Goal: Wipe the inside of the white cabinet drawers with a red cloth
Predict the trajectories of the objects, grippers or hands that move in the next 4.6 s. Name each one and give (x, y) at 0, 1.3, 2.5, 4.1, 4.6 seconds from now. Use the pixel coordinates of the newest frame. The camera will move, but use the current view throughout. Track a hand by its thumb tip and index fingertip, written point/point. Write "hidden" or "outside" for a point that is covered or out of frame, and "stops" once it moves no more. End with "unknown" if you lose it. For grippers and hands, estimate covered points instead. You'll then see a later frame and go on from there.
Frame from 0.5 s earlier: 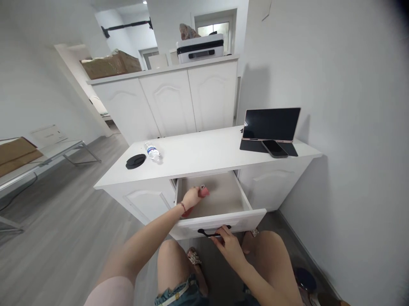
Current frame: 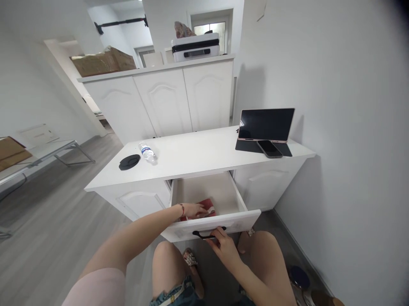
red patterned cloth: (203, 209) (217, 182) (192, 185) (222, 205) (223, 198)
left hand: (197, 220)/(209, 214) (219, 193)/(226, 182) (190, 194)/(199, 186) (216, 216)/(229, 207) (218, 210)/(228, 196)

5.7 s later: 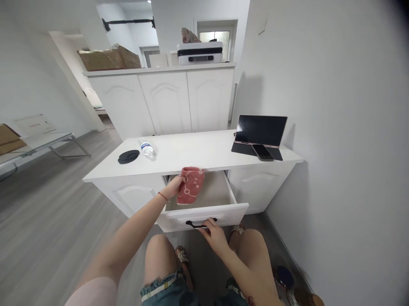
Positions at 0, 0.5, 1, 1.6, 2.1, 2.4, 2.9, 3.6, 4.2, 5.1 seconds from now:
red patterned cloth: (190, 184) (142, 188) (168, 200) (199, 197) (221, 197) (225, 199) (226, 206) (190, 210) (174, 214) hidden
white drawer with black handle: (202, 218) (199, 209) (199, 205) stops
left hand: (187, 182)/(189, 179) (149, 197)/(146, 191) (179, 207)/(178, 199) (209, 209)/(206, 190) (228, 210)/(233, 192) (228, 211)/(237, 196) (226, 215)/(236, 206) (185, 218)/(197, 208) (182, 221)/(172, 207) unknown
right hand: (200, 228)/(200, 228) (199, 216)/(200, 217) (199, 213)/(199, 214) (202, 222)/(199, 209) unknown

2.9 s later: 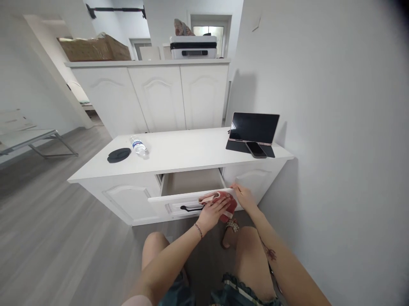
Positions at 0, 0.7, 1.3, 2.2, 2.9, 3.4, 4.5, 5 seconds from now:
red patterned cloth: (220, 204) (185, 209) (168, 213) hidden (218, 197) (186, 199) (138, 230) (150, 239)
left hand: (221, 212)/(230, 203) (180, 217)/(192, 206) (176, 220)/(166, 207) unknown
right hand: (233, 184)/(228, 190) (230, 186)/(230, 191) (230, 186)/(230, 191) (231, 185)/(229, 190) (231, 185)/(229, 190) (231, 186)/(230, 190) (230, 186)/(229, 189) (200, 215)/(197, 210)

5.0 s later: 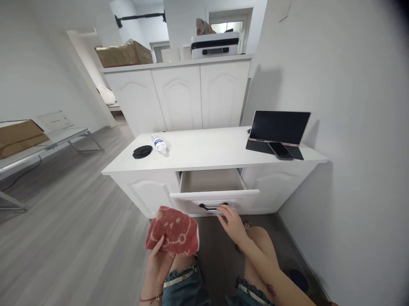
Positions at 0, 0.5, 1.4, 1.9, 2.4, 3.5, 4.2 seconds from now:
red patterned cloth: (173, 231) (173, 233) (174, 234) (172, 235) (166, 237) (159, 244) (157, 255)
white drawer with black handle: (214, 202) (214, 202) (213, 200) (213, 195) (212, 183) stops
left hand: (166, 238)/(163, 224) (166, 240)/(163, 225) (166, 241)/(164, 225) (162, 242)/(160, 225) (161, 245)/(156, 229) (150, 252)/(148, 236) (150, 259)/(150, 246)
right hand: (220, 214)/(216, 209) (217, 213)/(210, 208) (215, 209)/(210, 208) (214, 202)/(210, 201) (212, 189)/(209, 188) (214, 202)/(211, 197) (212, 206)/(209, 201)

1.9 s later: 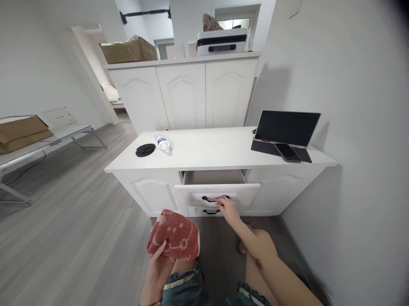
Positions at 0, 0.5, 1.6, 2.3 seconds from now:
red patterned cloth: (174, 235) (169, 237) (161, 245) (159, 256)
white drawer with black handle: (216, 196) (215, 183) stops
left hand: (165, 243)/(162, 226) (163, 245)/(158, 229) (152, 252)/(150, 236) (151, 260)/(152, 247)
right hand: (217, 203)/(213, 202) (215, 190)/(212, 188) (217, 203)/(214, 198) (215, 206)/(211, 201)

